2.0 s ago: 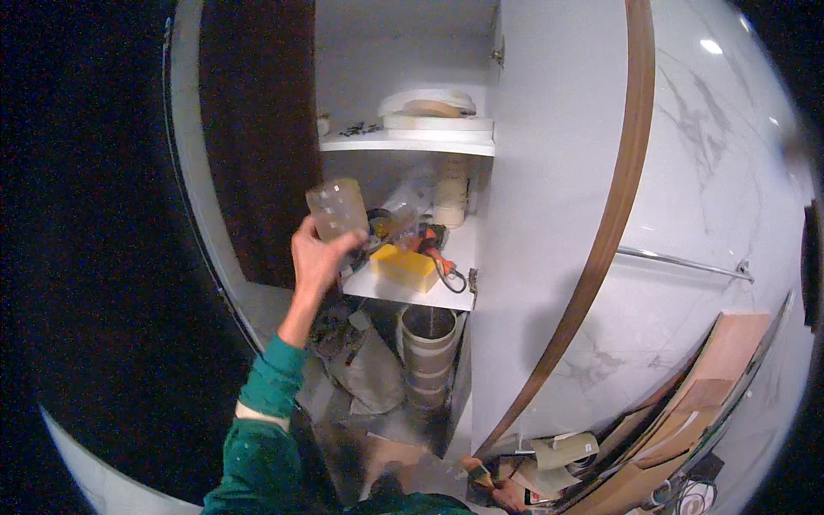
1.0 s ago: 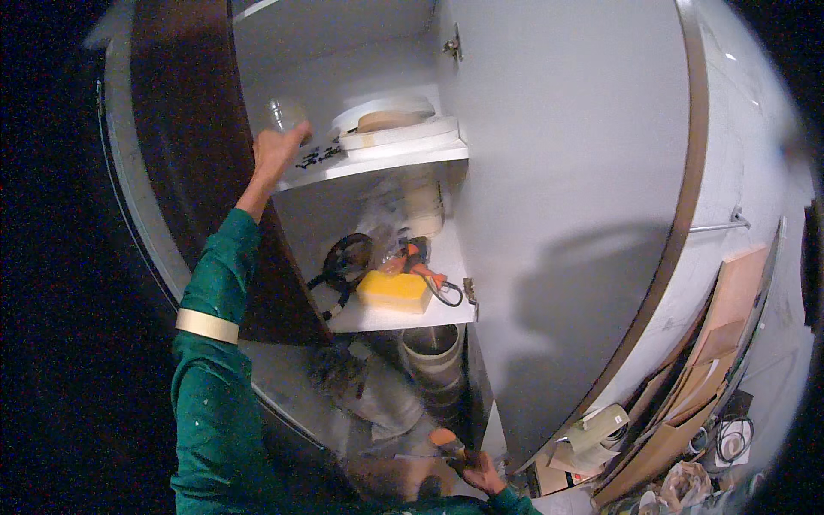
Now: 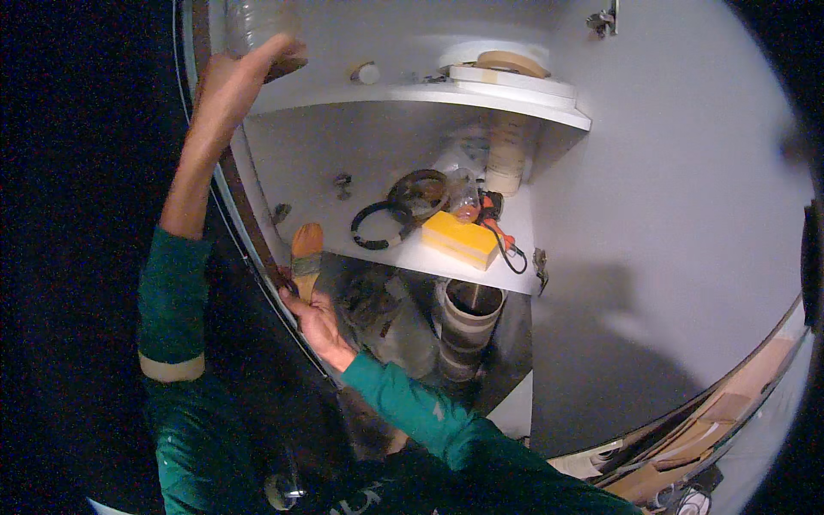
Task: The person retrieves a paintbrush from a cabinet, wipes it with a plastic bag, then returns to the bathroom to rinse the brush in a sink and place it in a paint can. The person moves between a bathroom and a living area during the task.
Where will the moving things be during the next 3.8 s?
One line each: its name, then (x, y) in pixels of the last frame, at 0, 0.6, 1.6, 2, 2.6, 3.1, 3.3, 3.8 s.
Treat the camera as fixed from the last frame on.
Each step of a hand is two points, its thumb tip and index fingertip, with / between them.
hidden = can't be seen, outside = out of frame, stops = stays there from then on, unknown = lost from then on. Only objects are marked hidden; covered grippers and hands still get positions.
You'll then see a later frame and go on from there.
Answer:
paintbrush with orange bristles: (306, 264) (325, 287) (428, 320) (451, 325) (456, 338) (461, 346) (461, 350) (466, 352)
clear plastic jar: (264, 32) (319, 39) (320, 68) (317, 74) hidden hidden hidden hidden
dark brown cabinet door: (232, 180) (210, 88) (196, 91) stops
small clear plastic bag: hidden hidden hidden hidden (411, 62) (398, 51) (402, 41) (411, 28)
left hand: (288, 42)/(285, 55) (337, 46)/(306, 52) (324, 82)/(327, 81) (317, 91)/(310, 83) (410, 65)/(412, 49) (401, 23)/(394, 24) (401, 10)/(398, 13) outside
right hand: (283, 291)/(276, 291) (306, 316)/(299, 300) (415, 335)/(408, 328) (438, 336)/(434, 330) (442, 344)/(439, 352) (445, 353)/(441, 356) (446, 357)/(442, 359) (451, 359)/(448, 363)

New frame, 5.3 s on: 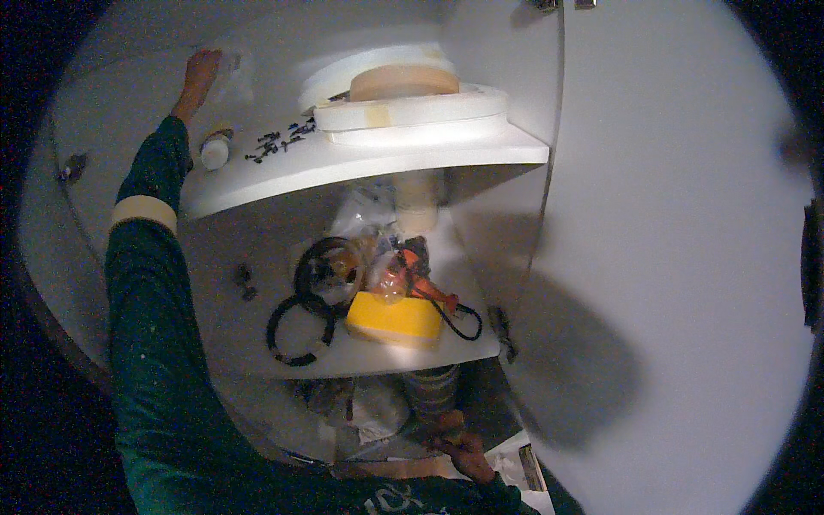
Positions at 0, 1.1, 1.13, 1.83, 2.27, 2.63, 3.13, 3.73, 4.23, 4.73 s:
paintbrush with orange bristles: (449, 430) (479, 460) (478, 458) (484, 460) (476, 433) (478, 430) (485, 433) (477, 426) (454, 387) (475, 276)
clear plastic packet with printed label: (363, 209) (363, 209) (363, 209) (363, 209) (370, 208) (369, 205) (359, 191) (361, 207) (342, 241) (359, 245)
left hand: (220, 57)/(219, 51) (177, 130)/(178, 121) (172, 135)/(172, 126) (341, 196)/(333, 197) (341, 214)/(336, 212) (340, 183)/(335, 181) (316, 197)/(312, 194) (311, 170)/(317, 166) (331, 210)/(341, 206) (375, 220)/(375, 215)
right hand: (436, 441)/(433, 442) (465, 468)/(455, 461) (465, 468)/(455, 460) (468, 466)/(464, 457) (460, 439)/(454, 435) (460, 436)/(452, 433) (469, 436)/(463, 431) (462, 435)/(457, 428) (433, 393)/(432, 388) (439, 287)/(439, 280)

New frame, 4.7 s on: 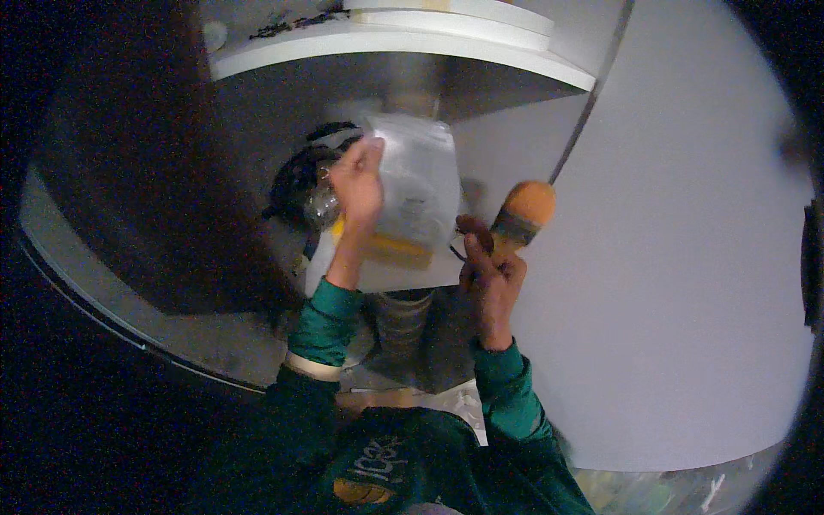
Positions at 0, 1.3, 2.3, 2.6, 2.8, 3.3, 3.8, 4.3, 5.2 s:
paintbrush with orange bristles: (516, 228) (498, 315) (509, 450) (518, 493) (542, 514) (645, 483) (621, 485) (592, 500) (633, 472)
brown cabinet door with white inner face: (669, 257) (669, 257) (669, 257) (669, 257) (669, 257) (669, 257) (676, 355) (635, 447) hidden
clear plastic packet with printed label: (412, 180) (413, 164) hidden hidden hidden hidden hidden hidden hidden
yellow box: (393, 247) (393, 247) (399, 228) stops
left hand: (378, 144)/(375, 138) (362, 111)/(361, 118) (430, 244)/(406, 225) (441, 316)/(412, 305) (428, 439)/(424, 438) outside outside outside (528, 504)/(508, 488)
right hand: (472, 237)/(467, 228) (466, 324)/(462, 320) (511, 473)/(502, 466) (508, 506)/(498, 500) outside (623, 475)/(619, 462) (595, 482)/(591, 474) (560, 502)/(553, 494) (601, 474)/(592, 467)

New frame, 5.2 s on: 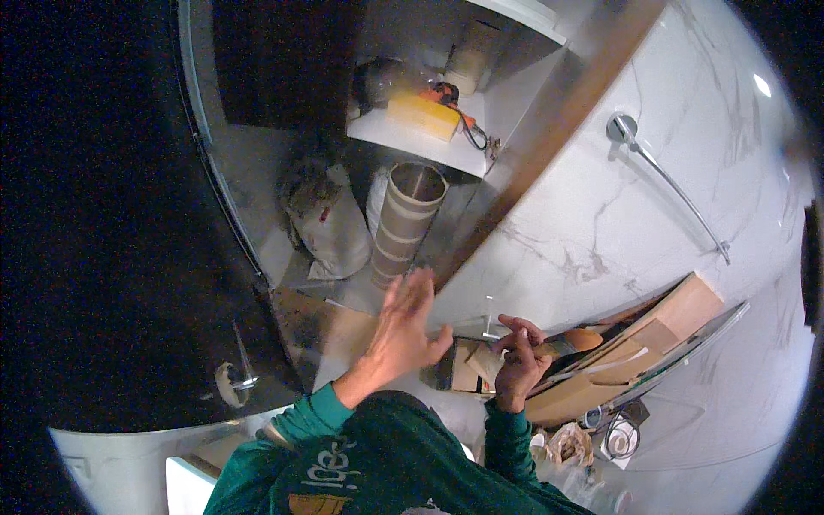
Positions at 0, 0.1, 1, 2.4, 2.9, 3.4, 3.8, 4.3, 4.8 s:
paintbrush with orange bristles: (559, 345) (569, 334) (578, 380) (586, 392) (557, 400) (557, 446) (557, 486) (550, 503) (572, 452)
brown cabinet door with white inner face: (566, 109) (566, 109) (566, 109) (625, 195) (504, 141) (421, 109) (421, 109) (421, 109) hidden
left hand: (445, 325)/(430, 274) (444, 320)/(439, 283) (462, 144)/(472, 131) (548, 235)/(556, 119) (613, 236)/(619, 151) (403, 98)/(346, 70) (541, 348)/(546, 343) (548, 433)/(547, 429) (562, 417)/(559, 417)
right hand: (524, 327)/(516, 321) (536, 317)/(527, 310) (552, 356)/(559, 363) (570, 362)/(565, 357) (546, 380)/(541, 373) (550, 435)/(546, 429) (555, 473)/(553, 467) (551, 496)/(554, 491) (572, 440)/(566, 437)

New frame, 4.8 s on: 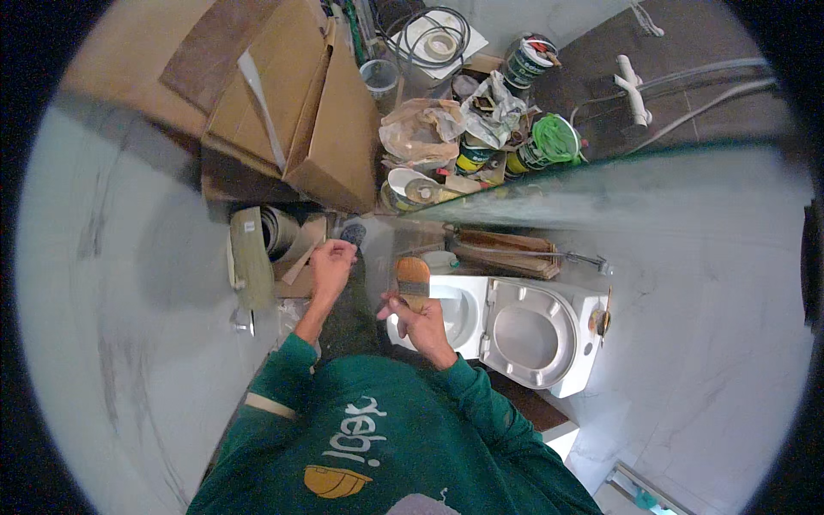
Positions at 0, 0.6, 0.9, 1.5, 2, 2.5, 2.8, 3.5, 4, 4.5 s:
paintbrush with orange bristles: (413, 286) (418, 145) (415, 136) (442, 151) (436, 147) (425, 144) (421, 139) (428, 141) (438, 174) (444, 187)
peach plastic bag: (421, 131) (421, 131) (421, 132) (418, 138) (422, 130) (424, 134) (422, 134) (419, 138) (416, 152) (421, 144)
thin white plastic bag: hidden hidden hidden (408, 150) (423, 132) (398, 150) (393, 149) (398, 156) (385, 165) (389, 159)
left hand: (352, 245)/(351, 246) (376, 129)/(372, 135) (385, 127)/(376, 133) (378, 136)/(371, 137) (417, 140)/(407, 136) (395, 137)/(396, 138) (394, 139)/(392, 140) (402, 136)/(394, 138) (394, 143)/(390, 143) (397, 145)/(395, 145)
right hand: (392, 296)/(384, 297) (394, 155)/(393, 164) (393, 138)/(401, 157) (427, 160)/(433, 164) (409, 152)/(413, 152) (409, 145)/(407, 151) (408, 140)/(409, 145) (415, 150)/(421, 152) (425, 174)/(422, 181) (429, 179)/(428, 199)

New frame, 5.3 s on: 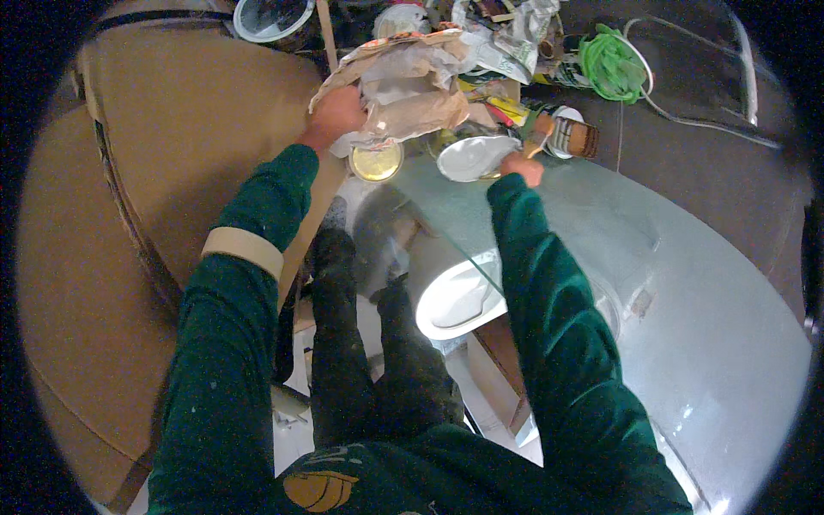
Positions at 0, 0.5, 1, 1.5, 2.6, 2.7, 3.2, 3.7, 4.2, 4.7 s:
paintbrush with orange bristles: (536, 142) (541, 125) (500, 120) (502, 121) (425, 368) (451, 387) (513, 398) (492, 437) (472, 451) (465, 453)
thin white plastic bag: (354, 131) (356, 133) (351, 135) (394, 143) (337, 347) (402, 375) (471, 383) (466, 410) (445, 425) (439, 428)
metal can with white scoop on top: (479, 157) (487, 150) (480, 153) (477, 148) (475, 158) (475, 158) (475, 158) (481, 144) (502, 140) (499, 120)
left hand: (357, 113)/(349, 108) (361, 106)/(354, 104) (349, 116)/(342, 113) (405, 126)/(395, 130) (353, 365)/(353, 354) (428, 404)/(426, 394) (389, 244)/(392, 239) (486, 165)/(481, 157) (525, 142)/(522, 140) (505, 104)/(506, 100)
right hand: (515, 156)/(519, 163) (524, 137)/(533, 149) (484, 131)/(489, 144) (477, 134)/(484, 136) (387, 385)/(373, 376) (413, 412)/(411, 405) (491, 405)/(491, 406) (472, 442)/(472, 445) (454, 455)/(454, 454) (445, 460)/(448, 463)

